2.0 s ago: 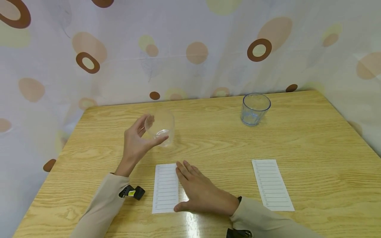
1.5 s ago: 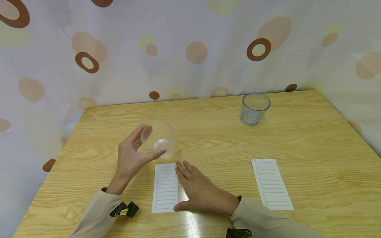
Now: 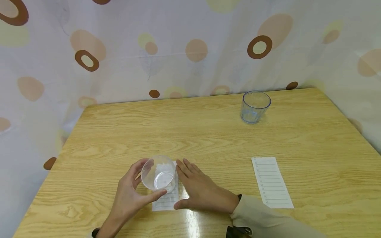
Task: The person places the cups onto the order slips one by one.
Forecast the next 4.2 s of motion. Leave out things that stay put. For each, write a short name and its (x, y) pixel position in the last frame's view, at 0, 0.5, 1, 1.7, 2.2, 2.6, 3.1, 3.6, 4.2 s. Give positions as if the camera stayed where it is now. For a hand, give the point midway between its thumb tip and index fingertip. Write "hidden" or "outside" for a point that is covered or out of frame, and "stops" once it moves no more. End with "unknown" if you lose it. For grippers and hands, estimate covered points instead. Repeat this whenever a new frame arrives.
blue-rimmed glass cup: (254, 108) (254, 108) (254, 108) (254, 108) (255, 108) (255, 108) (259, 108) (263, 111) (270, 122)
left hand: (163, 173) (212, 183) (262, 181) (269, 183) (267, 183) unknown

